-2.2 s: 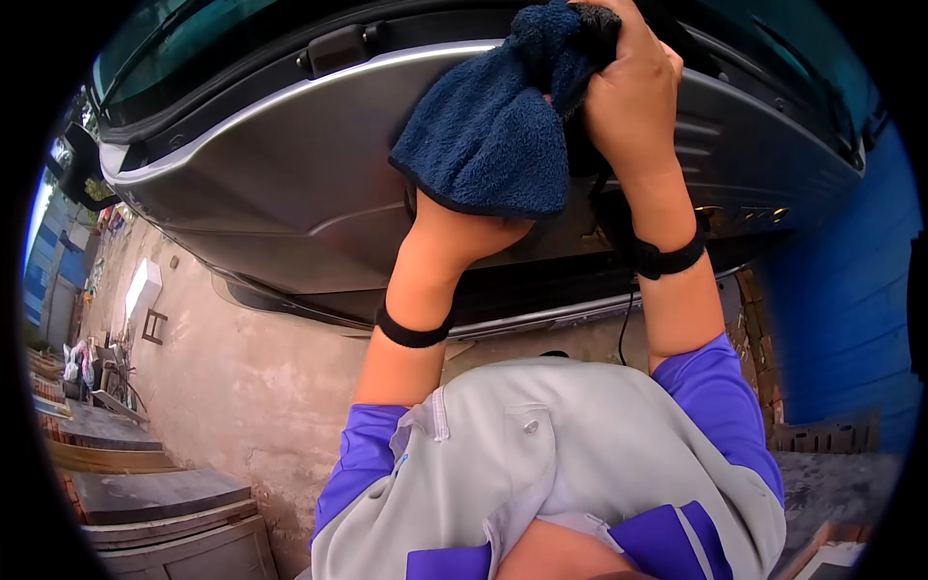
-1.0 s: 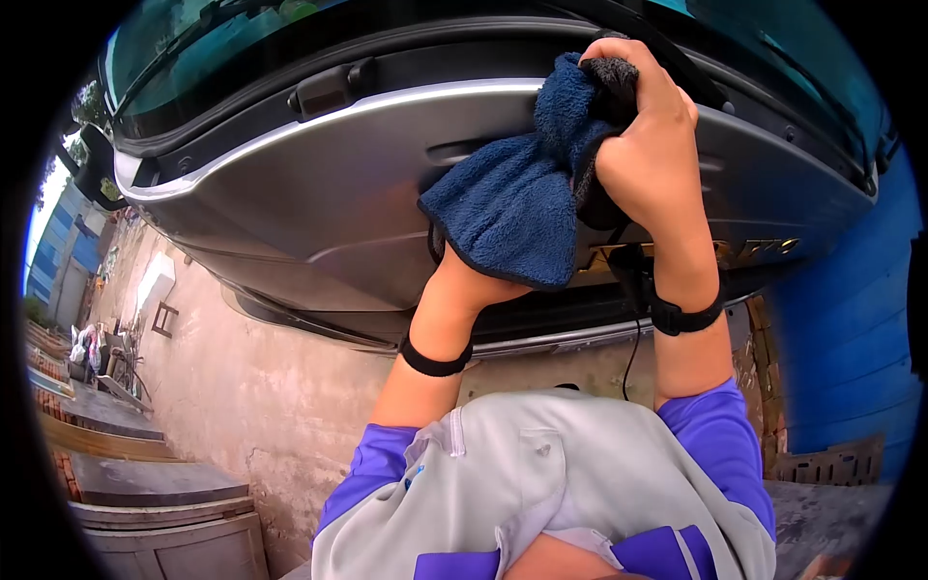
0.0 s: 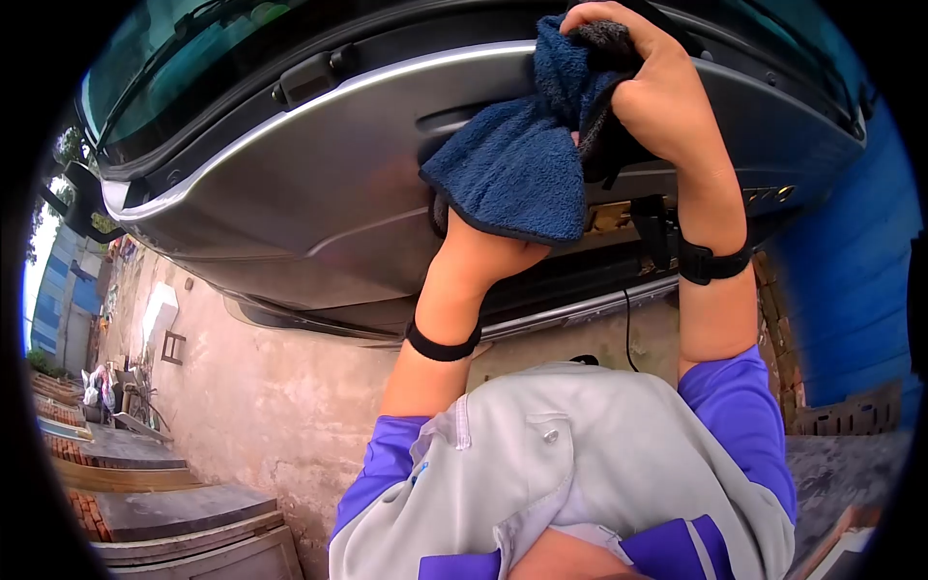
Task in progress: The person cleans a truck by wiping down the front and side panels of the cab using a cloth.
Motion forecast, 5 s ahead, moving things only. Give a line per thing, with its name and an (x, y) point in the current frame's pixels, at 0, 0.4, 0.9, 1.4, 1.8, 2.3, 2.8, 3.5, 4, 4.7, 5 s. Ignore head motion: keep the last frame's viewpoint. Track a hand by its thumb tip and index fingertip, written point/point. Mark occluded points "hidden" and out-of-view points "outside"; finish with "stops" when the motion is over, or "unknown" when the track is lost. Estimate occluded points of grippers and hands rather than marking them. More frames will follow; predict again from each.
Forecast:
blue and dark gray microfiber cloth: (536, 133) (546, 136) (580, 133) (528, 145) (476, 146) (657, 122) (574, 139) (279, 265) (323, 344) (350, 363) (391, 315)
left hand: (559, 205)/(585, 144) (560, 189)/(580, 141) (594, 195)/(614, 146) (569, 176)/(563, 141) (525, 164)/(504, 107) (672, 196)/(690, 147) (593, 175)/(598, 146) (300, 306)/(271, 284) (321, 367)/(322, 358) (284, 338)/(306, 322) (326, 328)/(339, 295)
right hand: (613, 78)/(591, 36) (632, 84)/(577, 27) (631, 69)/(613, 24) (560, 62)/(540, 23) (512, 76)/(474, 31) (711, 96)/(665, 39) (587, 111)/(620, 43) (304, 240)/(247, 238) (327, 343)/(303, 331) (434, 332)/(436, 304) (451, 361)/(448, 336)

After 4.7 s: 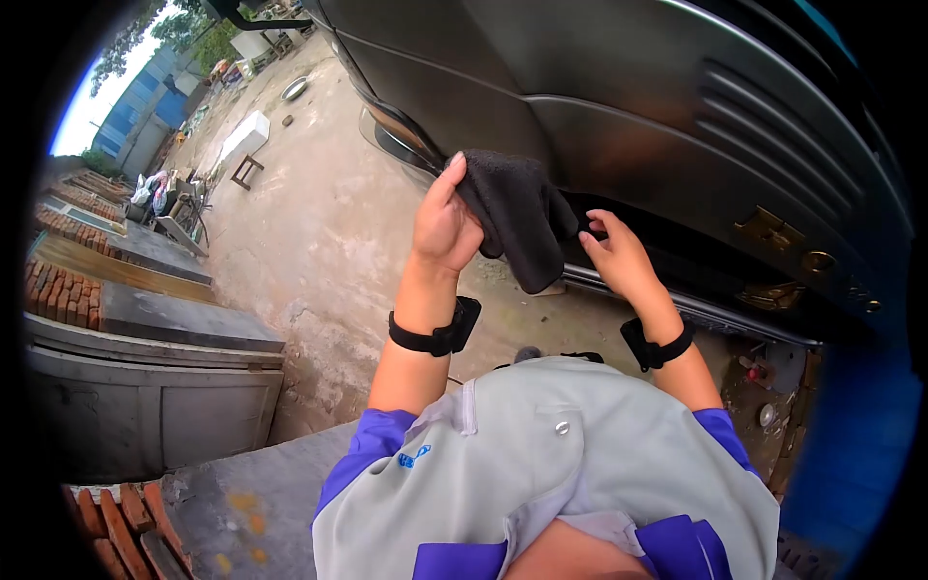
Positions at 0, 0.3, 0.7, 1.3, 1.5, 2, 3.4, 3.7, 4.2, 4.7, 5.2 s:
blue and dark gray microfiber cloth: (518, 213) (573, 192) (586, 202) (592, 135) (594, 61) (559, 16) (594, 61) (595, 47) (598, 58) (583, 84) (587, 82)
left hand: (460, 157)/(496, 153) (540, 161)/(571, 140) (524, 153)/(548, 137) (490, 119)/(509, 101) (522, 96)/(508, 36) (564, 38)/(541, 12) (600, 98)/(588, 81) (602, 82)/(594, 50) (606, 92)/(599, 64) (590, 119)/(584, 91) (599, 116)/(590, 76)
right hand: (580, 235)/(589, 213) (584, 268)/(588, 246) (656, 232)/(650, 236) (706, 161)/(712, 142) (649, 79)/(710, 45) (564, 32)/outside (620, 87)/(600, 47) (611, 68)/(599, 31) (609, 77)/(603, 41) (597, 104)/(588, 70) (599, 105)/(592, 69)

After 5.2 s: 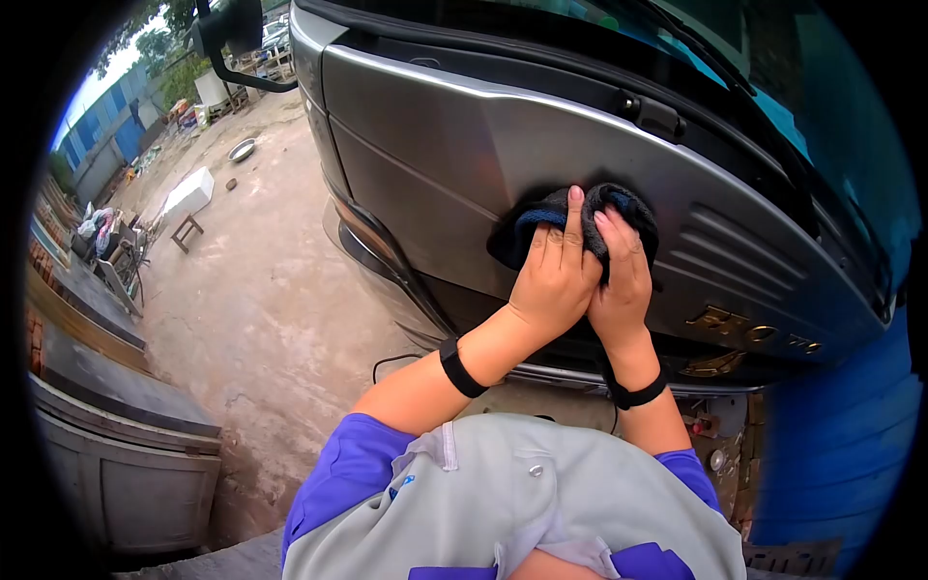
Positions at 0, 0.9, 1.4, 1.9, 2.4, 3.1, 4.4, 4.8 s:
blue and dark gray microfiber cloth: (587, 220) (549, 206) (465, 162) (474, 233) (444, 166) (473, 148) (468, 157) (466, 149)
left hand: (592, 252)/(590, 214) (538, 245)/(538, 221) (465, 186)/(441, 144) (457, 263)/(459, 240) (431, 154)/(417, 120) (456, 171)/(457, 149) (454, 176)/(450, 157) (457, 173)/(447, 161)
right hand: (594, 242)/(598, 212) (563, 232)/(558, 188) (460, 189)/(469, 135) (495, 253)/(481, 230) (474, 172)/(510, 166) (500, 182)/(473, 137) (491, 188)/(462, 143) (496, 178)/(463, 136)

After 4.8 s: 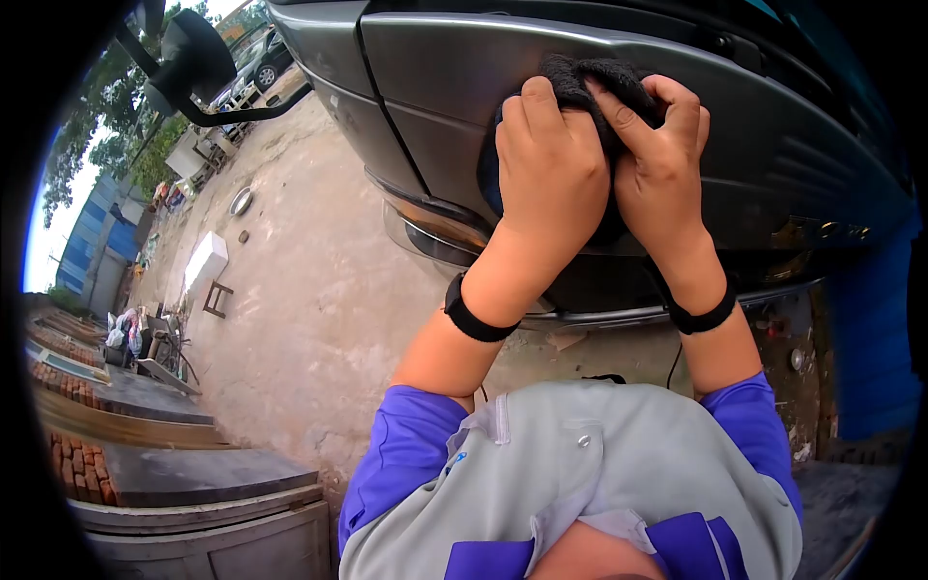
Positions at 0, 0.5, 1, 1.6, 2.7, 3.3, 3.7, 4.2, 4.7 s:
blue and dark gray microfiber cloth: (583, 104) (576, 128) (576, 135) (600, 96) (719, 170) (762, 151) (839, 187) (832, 188) (762, 172)
left hand: (578, 133)/(567, 121) (567, 161)/(562, 148) (566, 168)/(562, 152) (585, 121)/(583, 96) (702, 195)/(712, 180) (756, 169)/(756, 151) (833, 201)/(840, 189) (823, 202)/(833, 193) (747, 186)/(759, 166)
right hand: (619, 131)/(582, 90) (620, 155)/(583, 117) (603, 167)/(577, 130) (632, 128)/(597, 74) (703, 190)/(729, 169) (766, 171)/(772, 155) (839, 194)/(850, 185) (833, 206)/(841, 188) (763, 199)/(775, 174)

